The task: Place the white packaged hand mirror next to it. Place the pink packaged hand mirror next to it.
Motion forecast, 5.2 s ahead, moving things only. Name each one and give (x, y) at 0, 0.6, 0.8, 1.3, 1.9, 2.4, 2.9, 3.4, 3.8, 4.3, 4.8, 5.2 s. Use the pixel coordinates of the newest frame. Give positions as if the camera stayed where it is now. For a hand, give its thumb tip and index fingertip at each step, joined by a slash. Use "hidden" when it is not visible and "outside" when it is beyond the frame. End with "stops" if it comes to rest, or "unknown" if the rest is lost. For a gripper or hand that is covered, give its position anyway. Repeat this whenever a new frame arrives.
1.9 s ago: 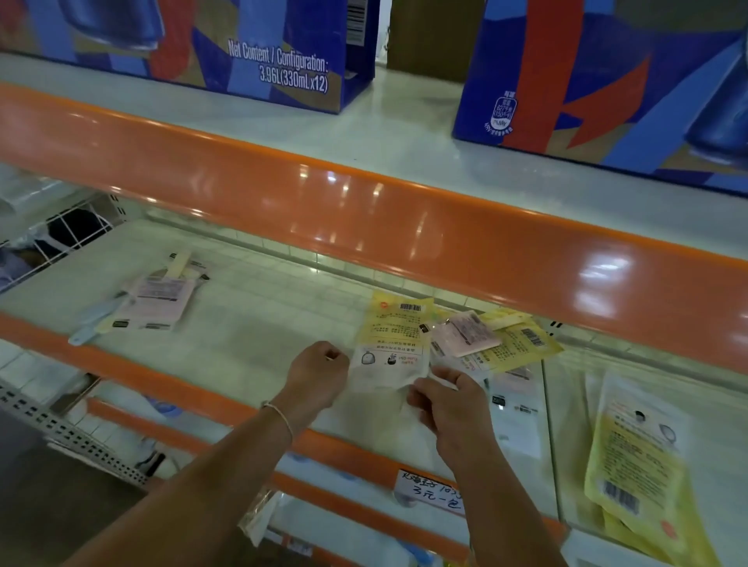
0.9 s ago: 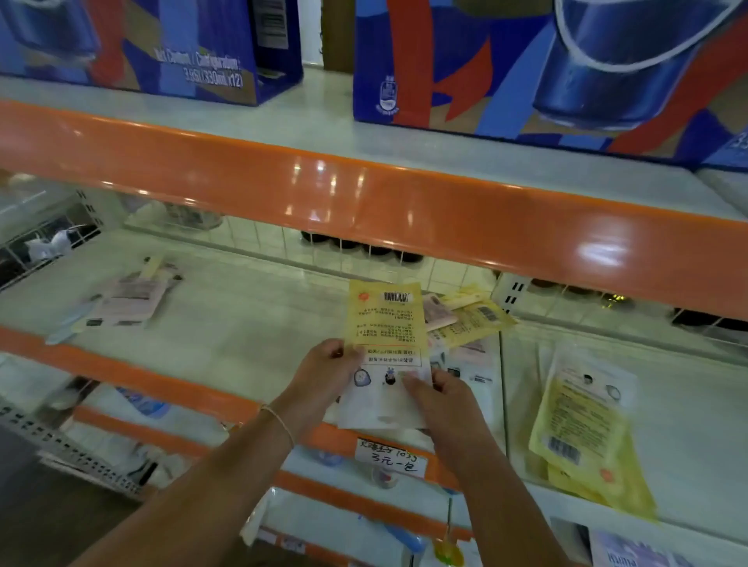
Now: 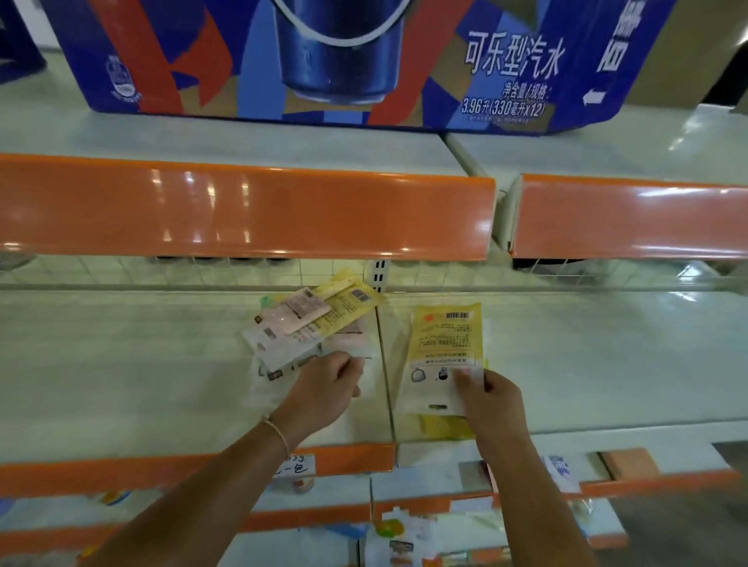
pink packaged mirror with yellow handle: (299, 311) (299, 311) (299, 311) (304, 307) (302, 318) (228, 370) (103, 388) outside outside outside stops
left hand: (358, 357)/(353, 378) (335, 344)/(339, 352) (306, 331)/(309, 335) (305, 324)/(285, 300) (305, 340)/(276, 302) (225, 409)/(195, 349) (53, 384)/(49, 401) outside outside outside (67, 386)/(87, 379) (202, 403)/(212, 393)
right hand: (459, 373)/(451, 379) (434, 370)/(444, 354) (372, 373)/(380, 359) (334, 364)/(337, 350) (331, 363)/(329, 356) (257, 379)/(248, 398) (134, 374)/(120, 397) (25, 397)/(13, 398) (0, 392)/outside (12, 389)/(1, 386) (190, 368)/(185, 371) (265, 368)/(255, 379)

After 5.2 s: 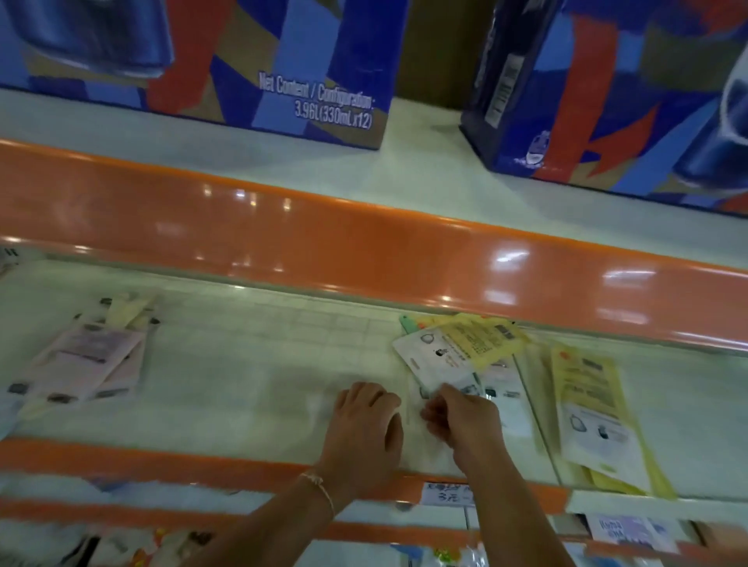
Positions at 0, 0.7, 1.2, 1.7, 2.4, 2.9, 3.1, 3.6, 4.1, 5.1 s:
yellow and white pouch: (458, 347) (429, 386) (427, 390) (490, 370) (576, 394) (581, 400) stops
pink packaged mirror with green handle: hidden hidden hidden (444, 366) (444, 366) (444, 366) (444, 366) (445, 366) (432, 373) (230, 373)
left hand: (392, 421)/(394, 411) (406, 408)/(386, 403) (418, 425)/(415, 396) (439, 408)/(422, 386) (455, 414)/(431, 390) (462, 416)/(435, 386) (463, 418)/(442, 387) (419, 380)/(425, 389) (423, 373)/(419, 380) (200, 356)/(185, 380)
right hand: (438, 393)/(430, 402) (456, 449)/(461, 455) (451, 419)/(445, 415) (517, 402)/(512, 398) (609, 419)/(605, 414) (548, 408)/(544, 401) (495, 408)/(492, 405) (474, 389)/(475, 372) (469, 393)/(466, 376) (297, 381)/(289, 383)

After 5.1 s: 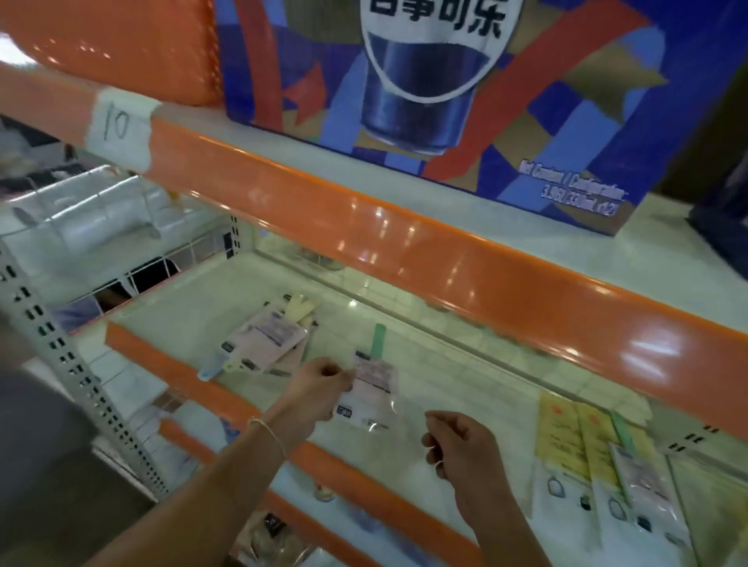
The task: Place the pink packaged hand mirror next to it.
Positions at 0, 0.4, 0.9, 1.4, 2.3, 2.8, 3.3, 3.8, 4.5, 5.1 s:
pink packaged mirror with green handle: (369, 389) (293, 346) (271, 336) stops
pink packaged mirror with green handle: (643, 485) (643, 485) (643, 485) (643, 485) (643, 485) (638, 480) (635, 484) (614, 490) (485, 442) (351, 372)
left hand: (355, 367)/(340, 383) (278, 325)/(268, 335) (248, 311)/(241, 325) (255, 317)/(252, 317) (539, 469)/(539, 471) (607, 487)/(608, 491) (593, 478)/(605, 489) (588, 473)/(613, 504) (468, 421)/(466, 439) (330, 345)/(325, 367)
right hand: (429, 421)/(421, 419) (376, 400)/(367, 397) (354, 385)/(346, 383) (337, 374)/(338, 365) (618, 504)/(616, 495) (630, 508)/(670, 492) (641, 510)/(651, 487) (619, 519)/(643, 489) (520, 457)/(529, 444) (402, 409)/(409, 401)

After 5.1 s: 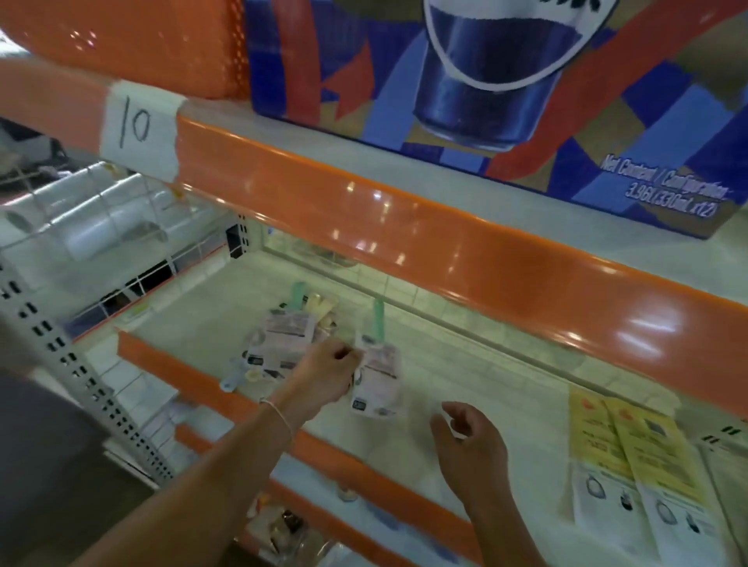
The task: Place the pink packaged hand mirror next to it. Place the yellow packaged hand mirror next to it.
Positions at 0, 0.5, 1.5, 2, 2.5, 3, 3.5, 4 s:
pink packaged mirror with green handle: (378, 376) (307, 335) (294, 336) stops
yellow and white pouch: (666, 479) (666, 479) (666, 479) (666, 479) (666, 479) (691, 497) (732, 536) outside
left hand: (357, 350)/(352, 373) (281, 315)/(282, 336) (442, 387)/(444, 394) (588, 492)/(581, 477) (635, 535)/(615, 504) (637, 535)/(618, 500) (681, 549)/(657, 520) outside
right hand: (436, 414)/(441, 405) (397, 393)/(400, 387) (516, 463)/(519, 453) (665, 523)/(666, 511) (661, 496)/(687, 483) (656, 505)/(702, 470) outside outside

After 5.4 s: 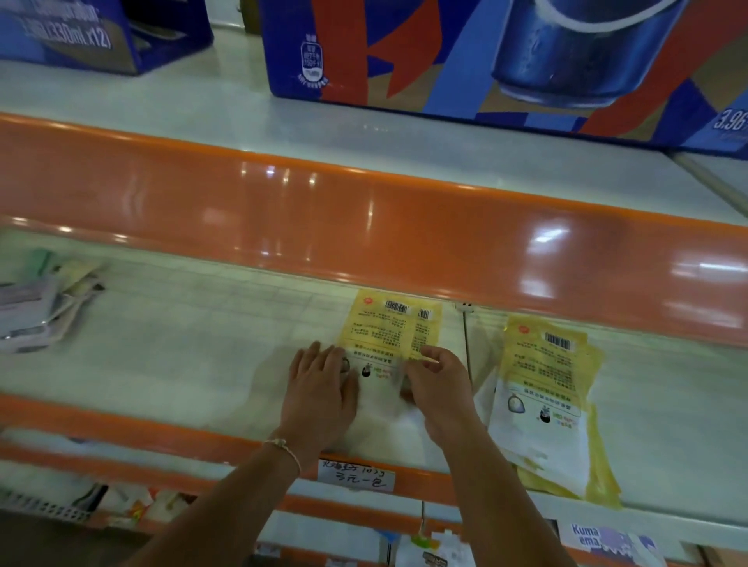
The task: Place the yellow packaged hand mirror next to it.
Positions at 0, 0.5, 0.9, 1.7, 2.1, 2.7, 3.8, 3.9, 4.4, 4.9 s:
yellow and white pouch: (376, 348) (380, 347) (428, 350) (522, 376) (511, 375) (518, 383) hidden hidden hidden hidden
yellow and white pouch: (425, 339) (425, 339) (425, 339) (425, 339) (425, 339) (425, 339) (503, 372) (520, 376) (529, 385) (533, 379)
left hand: (354, 371)/(341, 352) (349, 367)/(341, 355) (348, 370)/(343, 356) (416, 383)/(405, 370) (387, 382)/(375, 366) (372, 383)/(362, 370) (417, 378)/(407, 358) (431, 378)/(419, 358) (458, 390)/(445, 371) (381, 365)/(379, 349)
right hand: (404, 361)/(417, 346) (373, 366)/(372, 359) (433, 369)/(429, 368) (557, 398)/(560, 388) (515, 377)/(542, 353) (411, 365)/(432, 341) (509, 379)/(527, 360) (529, 384)/(548, 365) (557, 403)/(590, 380) (455, 368)/(463, 351)

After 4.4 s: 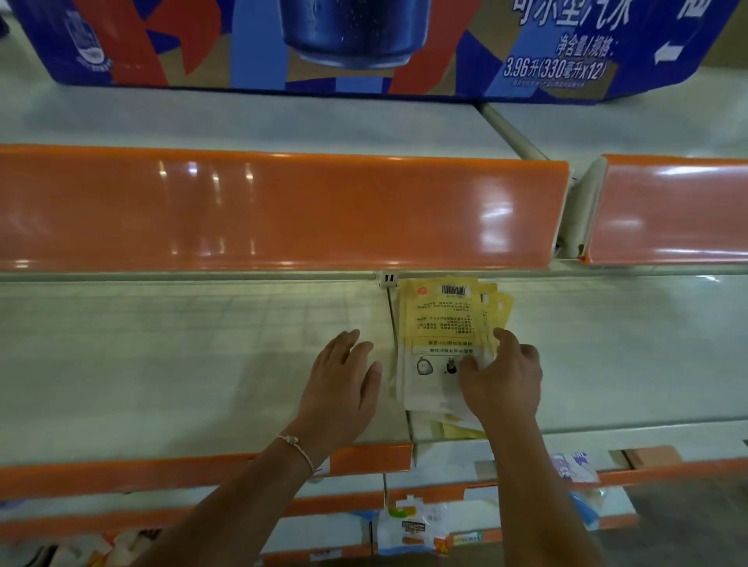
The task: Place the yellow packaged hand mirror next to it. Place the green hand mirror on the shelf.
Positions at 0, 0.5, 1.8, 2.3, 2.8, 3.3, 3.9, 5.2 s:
left hand: (376, 363)/(369, 348) (299, 354)/(299, 339) outside outside outside outside outside outside
right hand: (471, 356)/(499, 329) (370, 343)/(377, 325) outside outside outside/(3, 348) outside outside outside

